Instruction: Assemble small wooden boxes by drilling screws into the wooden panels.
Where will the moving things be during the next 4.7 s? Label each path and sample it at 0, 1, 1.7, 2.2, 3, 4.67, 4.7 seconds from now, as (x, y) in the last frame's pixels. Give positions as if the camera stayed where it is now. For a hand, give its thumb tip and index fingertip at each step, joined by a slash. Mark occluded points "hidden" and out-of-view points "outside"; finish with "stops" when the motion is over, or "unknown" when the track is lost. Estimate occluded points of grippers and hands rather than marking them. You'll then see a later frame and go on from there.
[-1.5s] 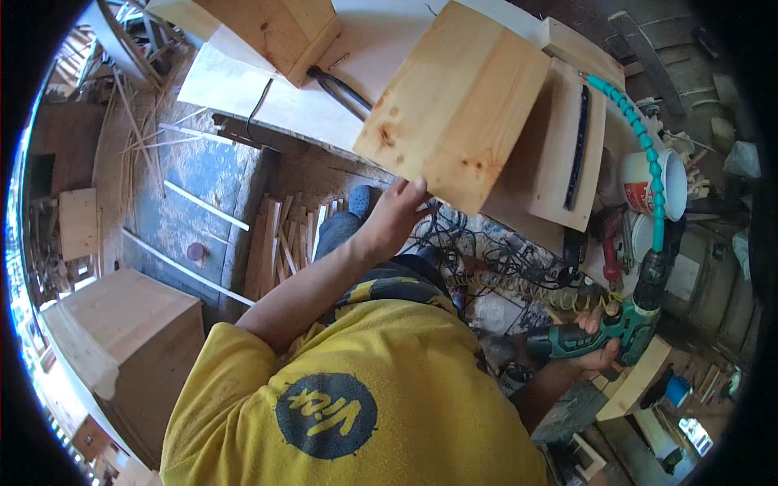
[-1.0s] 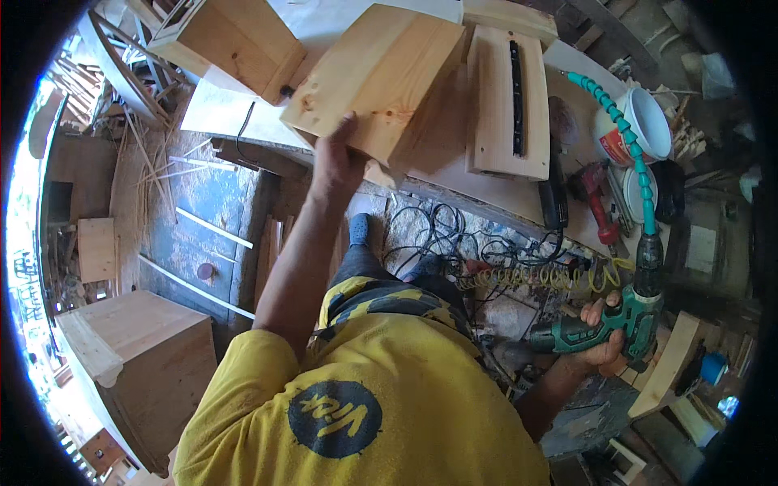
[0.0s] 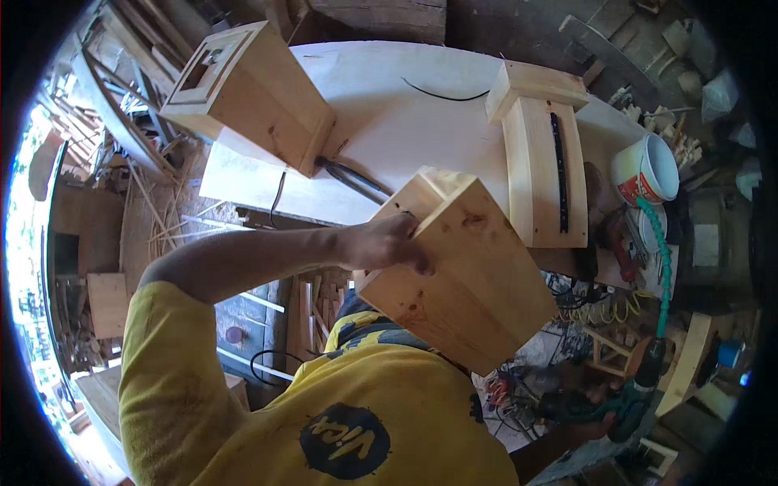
open-ended pine wooden box: (456, 270) (450, 186) (454, 212) (466, 260) stops
teal cordless drill with flexible extension: (632, 401) (582, 460) (605, 428) (568, 382) (557, 356) (545, 340) (545, 340)
left hand: (430, 273)/(440, 258) (458, 116)/(456, 112) (407, 245)/(417, 218) (452, 283)/(439, 251) (463, 252)/(460, 242) (440, 227)/(443, 215) (440, 226)/(443, 215)
right hand: (614, 414)/(615, 386) (562, 470)/(571, 443) (587, 445)/(590, 419) (553, 400)/(555, 367) (545, 375)/(543, 348) (533, 357)/(530, 324) (533, 357)/(530, 324)

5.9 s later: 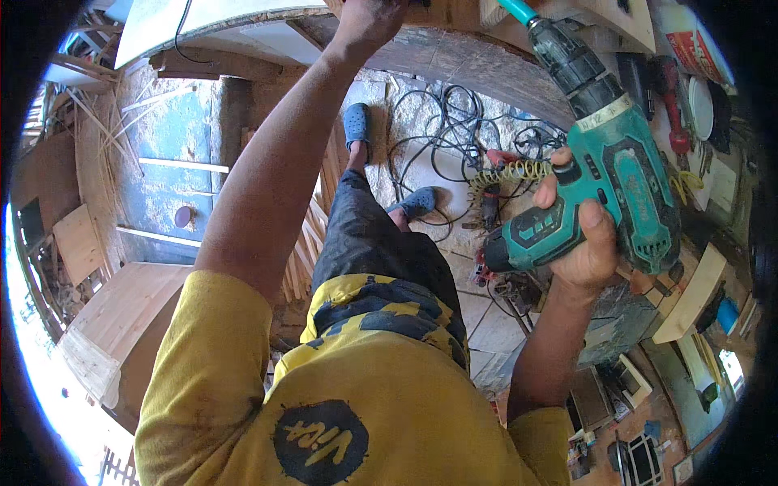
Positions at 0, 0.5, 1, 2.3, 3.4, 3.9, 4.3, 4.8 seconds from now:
teal cordless drill with flexible extension: (619, 179) (619, 173) (615, 166) (603, 159) (603, 156) (527, 128) (506, 140) (508, 146)
right hand: (593, 208)/(585, 139) (588, 199)/(578, 139) (577, 198)/(577, 135) (562, 179)/(551, 142) (580, 192)/(568, 130) (491, 160)/(511, 121) (491, 169)/(518, 114) (479, 174)/(501, 143)

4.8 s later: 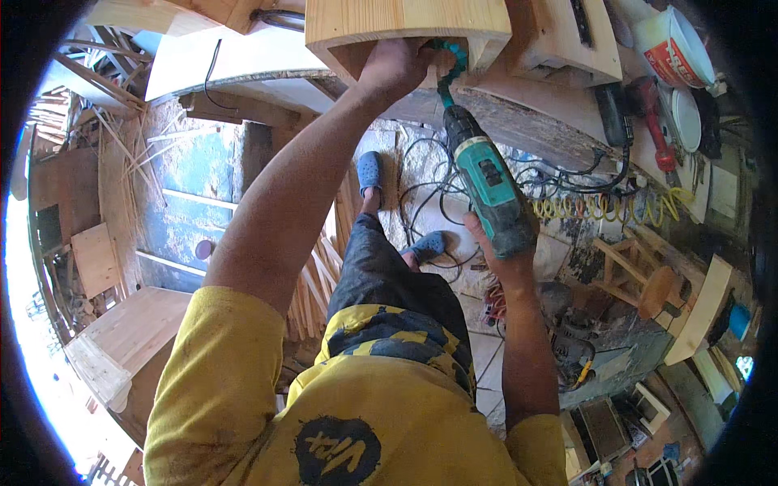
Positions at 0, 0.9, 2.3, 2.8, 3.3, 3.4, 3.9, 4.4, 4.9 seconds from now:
teal cordless drill with flexible extension: (491, 190) (530, 171) (558, 209) (557, 208) (538, 205) (534, 207) (531, 214) (530, 214) (536, 216)
left hand: (435, 52)/(436, 37) (417, 43)/(410, 35) (412, 50)/(411, 46) (411, 46)/(413, 41) (409, 55)/(414, 42) (413, 56)/(414, 43) (409, 53)/(408, 41) (409, 51)/(405, 41) (400, 53)/(403, 40)
right hand: (467, 216)/(486, 187) (505, 189)/(505, 177) (540, 230)/(529, 194) (539, 226)/(530, 190) (520, 231)/(512, 200) (518, 230)/(509, 203) (515, 235)/(505, 205) (513, 235)/(503, 205) (518, 238)/(509, 206)

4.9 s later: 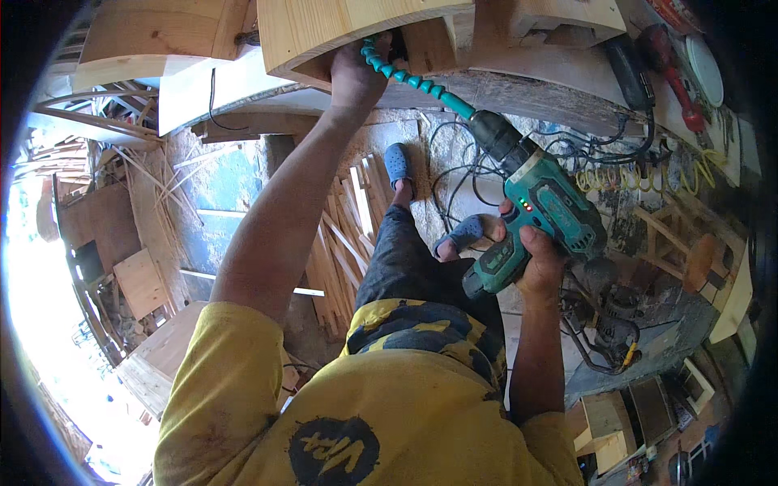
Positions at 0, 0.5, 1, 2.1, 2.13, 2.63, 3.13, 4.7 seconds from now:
teal cordless drill with flexible extension: (552, 203) (549, 210) (552, 213) (575, 298) (576, 299) (601, 314) (599, 329) (598, 240)
left hand: (386, 47)/(385, 34) (389, 45)/(387, 39) (394, 49)/(393, 45) (399, 158)/(395, 151) (398, 167)/(394, 160) (397, 143)/(398, 120) (395, 53)/(390, 53) (384, 73)/(389, 66)
right hand: (531, 231)/(523, 194) (527, 234)/(524, 193) (529, 234)/(526, 192) (562, 326)/(561, 277) (564, 330)/(564, 280) (587, 342)/(581, 292) (584, 348)/(584, 303) (571, 241)/(558, 203)

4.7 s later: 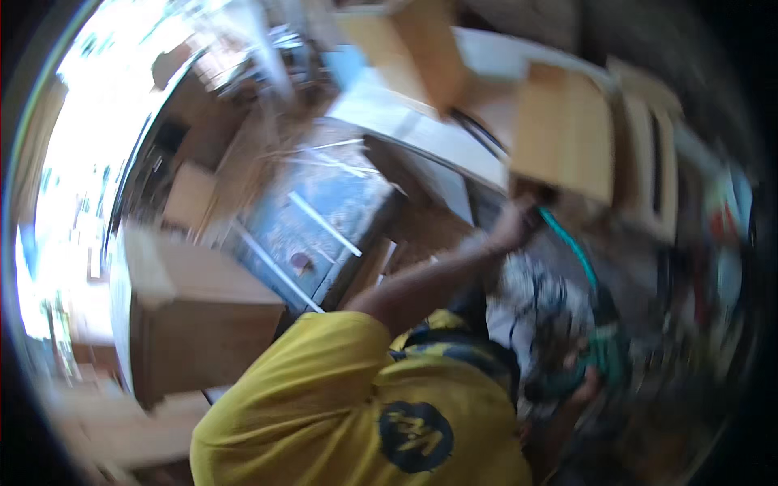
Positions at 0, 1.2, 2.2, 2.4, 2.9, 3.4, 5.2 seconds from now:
teal cordless drill with flexible extension: (604, 355) (608, 309) (607, 305) (607, 301) (605, 301) (607, 298) (592, 351)
left hand: (529, 205)/(531, 202) (523, 175)/(525, 168) (521, 181)/(524, 176) (522, 177)/(526, 172) (522, 179)/(526, 173) (526, 179)/(532, 173) (533, 214)/(532, 201)
right hand: (588, 350)/(588, 327) (593, 320)/(599, 292) (590, 313)/(597, 285) (590, 311)/(597, 285) (588, 309)/(594, 287) (590, 307)/(595, 284) (580, 365)/(579, 337)

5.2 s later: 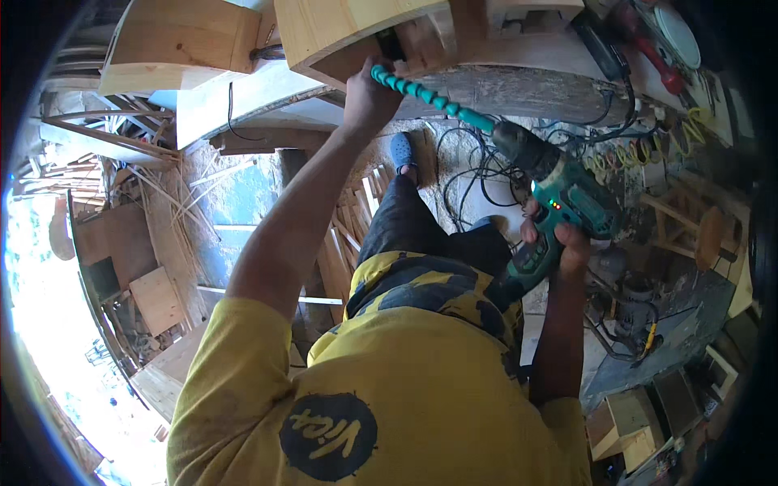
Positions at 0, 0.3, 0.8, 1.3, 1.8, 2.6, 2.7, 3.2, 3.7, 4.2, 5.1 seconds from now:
open-ended pine wooden box: (359, 27) (359, 27) (359, 27) (359, 27) (359, 27) (359, 27) (359, 27) (359, 27) (359, 27) (359, 27) outside
teal cordless drill with flexible extension: (573, 198) (570, 239) (590, 273) (579, 284) (567, 307) (597, 305) (605, 306) (623, 279) (616, 275) (611, 289) (675, 191)
black metal drawer slide: (390, 45) (390, 45) (390, 45) (390, 45) (378, 34) (394, 70) (400, 97) (303, 197) (287, 27) (299, 25) hidden
left hand: (403, 76)/(392, 65) (385, 126)/(382, 115) (278, 65)/(280, 63) (317, 93)/(314, 92) (395, 56)/(372, 58) (403, 105)/(409, 110) (397, 147)/(405, 150) (318, 254)/(326, 255) (301, 54)/(307, 61) (300, 71)/(308, 75) outside
right hand: (565, 226)/(546, 185) (567, 268)/(550, 234) (579, 297)/(572, 270) (565, 300)/(564, 272) (553, 326)/(555, 296) (588, 328)/(580, 299) (594, 327)/(585, 297) (619, 296)/(601, 265) (603, 300)/(590, 260) (600, 313)/(591, 274) (671, 212)/(651, 175)

